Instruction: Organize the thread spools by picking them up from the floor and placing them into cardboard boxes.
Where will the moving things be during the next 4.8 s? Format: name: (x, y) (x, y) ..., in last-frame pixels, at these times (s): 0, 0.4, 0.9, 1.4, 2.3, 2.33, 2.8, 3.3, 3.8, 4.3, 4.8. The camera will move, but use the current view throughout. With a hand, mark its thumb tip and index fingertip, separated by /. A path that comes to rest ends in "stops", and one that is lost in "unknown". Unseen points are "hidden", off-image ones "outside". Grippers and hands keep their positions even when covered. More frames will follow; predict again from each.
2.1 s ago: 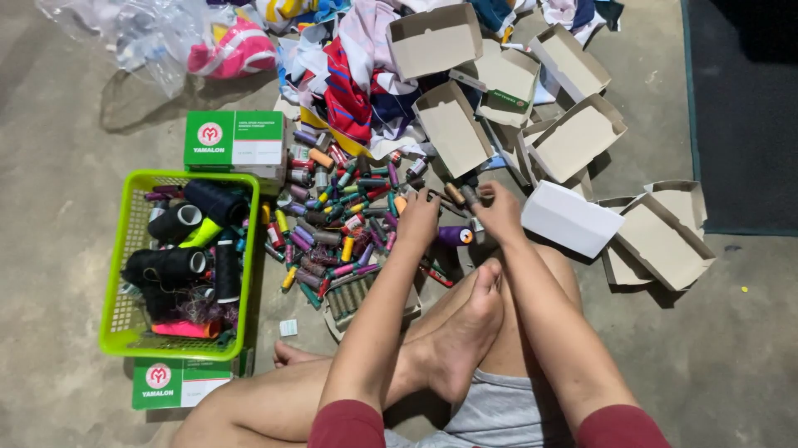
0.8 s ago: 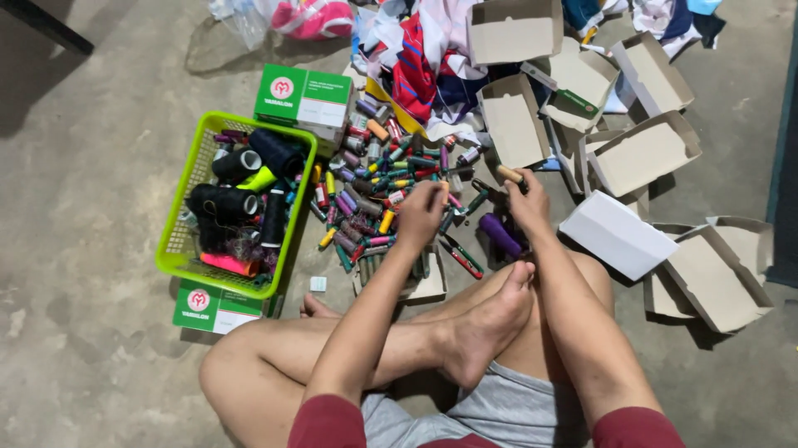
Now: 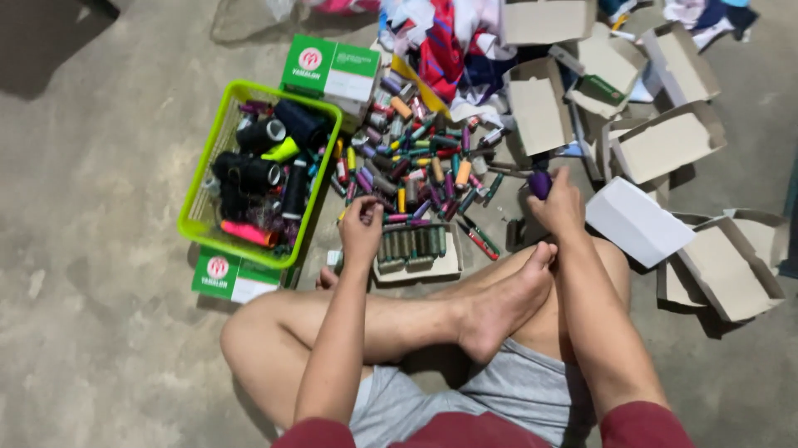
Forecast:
large purple thread cone: (539, 184) (523, 195) stops
slim dark green thread spool: hidden hidden hidden hidden (445, 132) (445, 134) (434, 168) (405, 267) (418, 267) (417, 239) (419, 249)
left hand: (381, 208)/(376, 200) (385, 208)/(381, 204) (380, 206)/(382, 201) (383, 213)/(391, 198) (444, 148)/(447, 142) (445, 149)/(446, 142) (441, 172)/(439, 160) (410, 272)/(406, 258) (418, 285)/(405, 247) (400, 261)/(386, 238) (380, 267)/(376, 253)
right hand: (534, 197)/(555, 175) (522, 203)/(537, 176) (511, 210)/(535, 162) (454, 224)/(454, 207) (453, 228)/(457, 220) (453, 228)/(457, 219) (455, 208)/(470, 183) (431, 265)/(429, 236) (436, 273)/(432, 258) (444, 246)/(445, 228) (437, 271)/(432, 248)

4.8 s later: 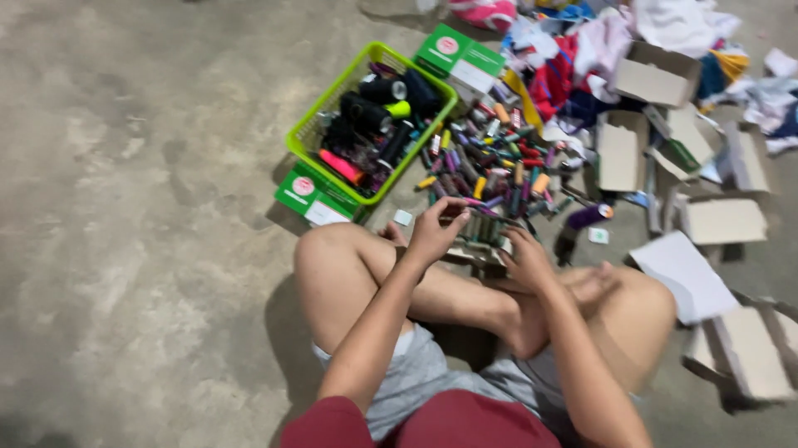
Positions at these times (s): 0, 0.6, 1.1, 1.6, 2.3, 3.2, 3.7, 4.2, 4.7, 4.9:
left hand: (468, 216)/(468, 205) (290, 130)/(295, 128) (304, 134)/(303, 133) (321, 212)/(313, 218) (315, 245)/(309, 263) (317, 265)/(298, 261) (316, 278)/(302, 285) (299, 338)/(254, 330) (386, 234)/(379, 202) (387, 153)/(376, 140)
right hand: (499, 249)/(500, 230) (413, 184)/(410, 171) (359, 192)/(359, 173) (382, 208)/(378, 186) (400, 220)/(397, 201) (321, 254)/(310, 230) (324, 261)/(316, 234) (319, 307)/(307, 276) (376, 221)/(359, 214) (410, 172)/(379, 174)

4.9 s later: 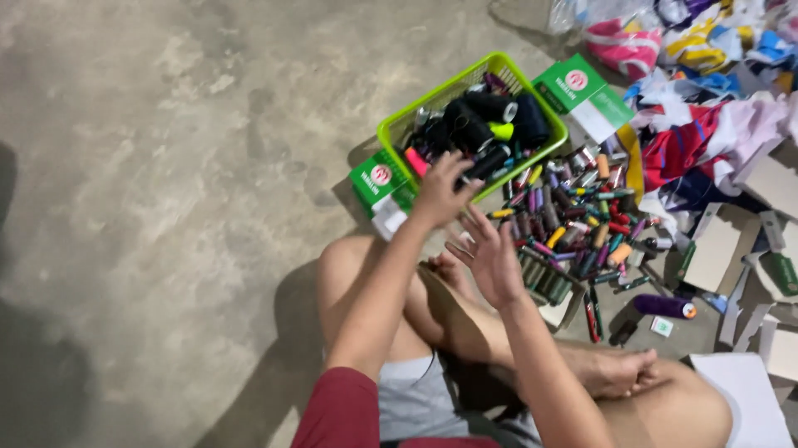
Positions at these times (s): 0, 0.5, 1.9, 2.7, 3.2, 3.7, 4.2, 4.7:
neon pink thread spool: (418, 163) (418, 163) (418, 163) (418, 163) (418, 163) (418, 163) (424, 170) (456, 150)
left hand: (481, 184)/(472, 164) (452, 154)/(452, 140) (400, 127)/(394, 116) (372, 124)/(375, 120) (364, 123)/(377, 120) (370, 121)/(381, 120) (398, 126)/(396, 116) (390, 125)/(384, 116)
right hand: (509, 221)/(468, 205) (462, 141)/(484, 108) (466, 127)/(468, 115) (537, 137)/(531, 134) (484, 121)/(471, 119) (423, 118)/(406, 138) (431, 168)/(427, 163) (449, 159)/(458, 155)

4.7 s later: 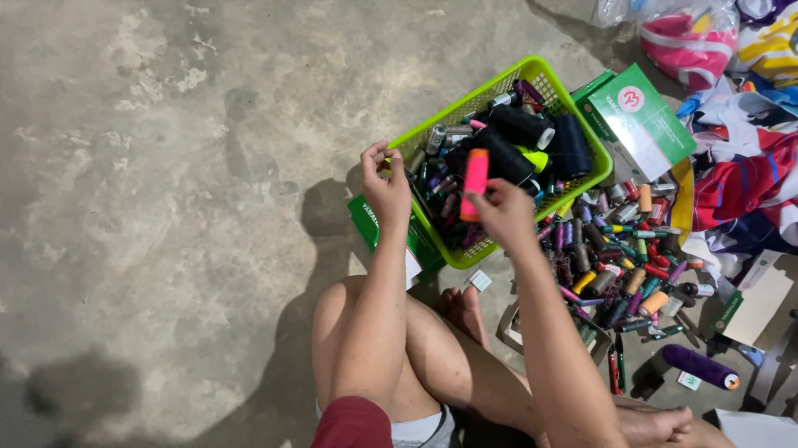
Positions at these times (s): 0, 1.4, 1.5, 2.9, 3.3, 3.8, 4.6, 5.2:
neon pink thread spool: (474, 184) (452, 229) stops
small teal thread spool: hidden (435, 142) (443, 157) (504, 182) (620, 270) (747, 440) outside outside
left hand: (395, 158)/(387, 147) (406, 160)/(407, 153) (407, 158)/(405, 146) (483, 196)/(490, 185) (503, 236)/(509, 234) (536, 306)/(544, 305) (633, 444)/(638, 388) outside
right hand: (465, 200)/(476, 191) (438, 171)/(439, 160) (442, 157)/(444, 152) (517, 195)/(509, 186) (636, 291)/(624, 284) outside outside outside

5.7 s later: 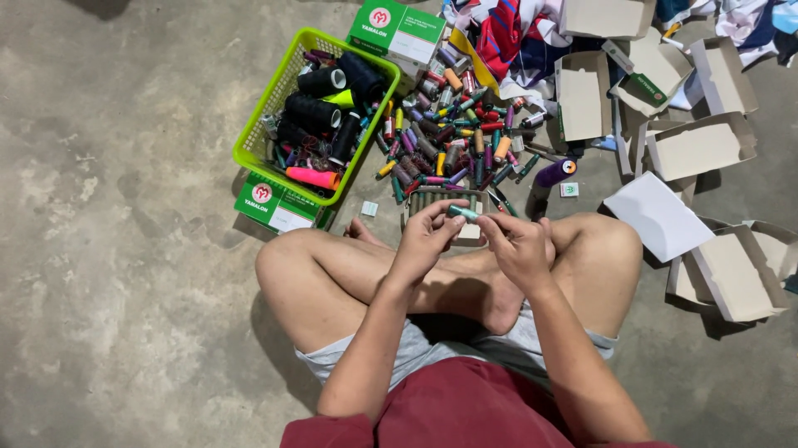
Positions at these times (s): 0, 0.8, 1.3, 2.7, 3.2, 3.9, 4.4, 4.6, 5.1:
small teal thread spool: (463, 214) (465, 208) (428, 188) (437, 202) (438, 195) (432, 182) (437, 190) (442, 193) (443, 194)
red and green thread snips: (503, 203) (503, 203) (505, 209) (473, 199) (469, 203) (459, 190) (451, 211) stops
left hand: (461, 218)/(467, 201) (453, 228)/(444, 188) (413, 181)/(415, 180) (427, 188)/(427, 206) (426, 187)/(436, 172) (419, 183)/(420, 175) (428, 188)/(429, 178) (432, 191)/(433, 182) (432, 192)/(433, 184)
right hand: (481, 217)/(475, 224) (480, 201)/(471, 226) (505, 189)/(509, 185) (454, 214)/(454, 193) (456, 201)/(456, 213) (461, 197)/(456, 200) (436, 208)/(441, 200) stops

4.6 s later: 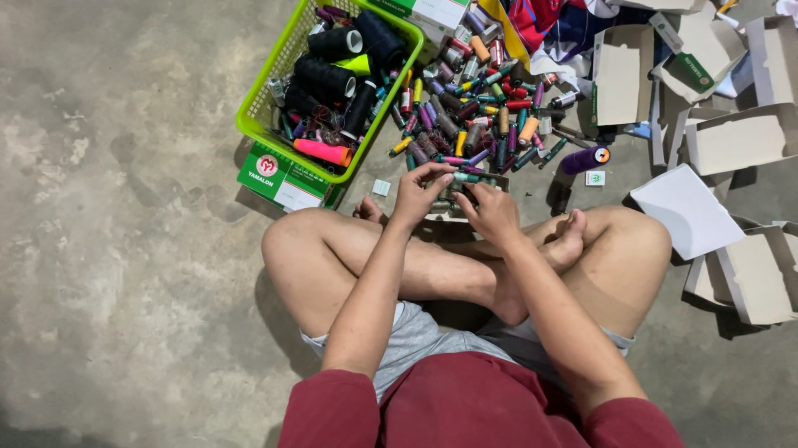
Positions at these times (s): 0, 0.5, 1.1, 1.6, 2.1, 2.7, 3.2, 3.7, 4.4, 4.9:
small teal thread spool: (464, 178) (465, 179) (465, 180) (462, 177) (453, 167) (449, 163) (451, 165) (418, 149) (437, 154) (439, 155)
red and green thread snips: (469, 197) (468, 200) (465, 198) (464, 197) (512, 172) (528, 174) stops
left hand: (453, 176)/(455, 166) (454, 177)/(455, 168) (453, 178)/(455, 168) (451, 174)/(453, 165) (439, 166)/(441, 160) (435, 159)/(438, 154) (435, 161)/(438, 156) (403, 152)/(406, 148) (422, 154)/(423, 149) (430, 157)/(430, 155)
right hand: (457, 194)/(465, 187) (461, 195)/(463, 189) (459, 197)/(464, 195) (461, 200)/(467, 193) (505, 170)/(518, 163) (508, 182)/(524, 163) (467, 195)/(474, 190) (471, 183)/(468, 187) (468, 191)/(476, 188) (484, 195)/(483, 186)

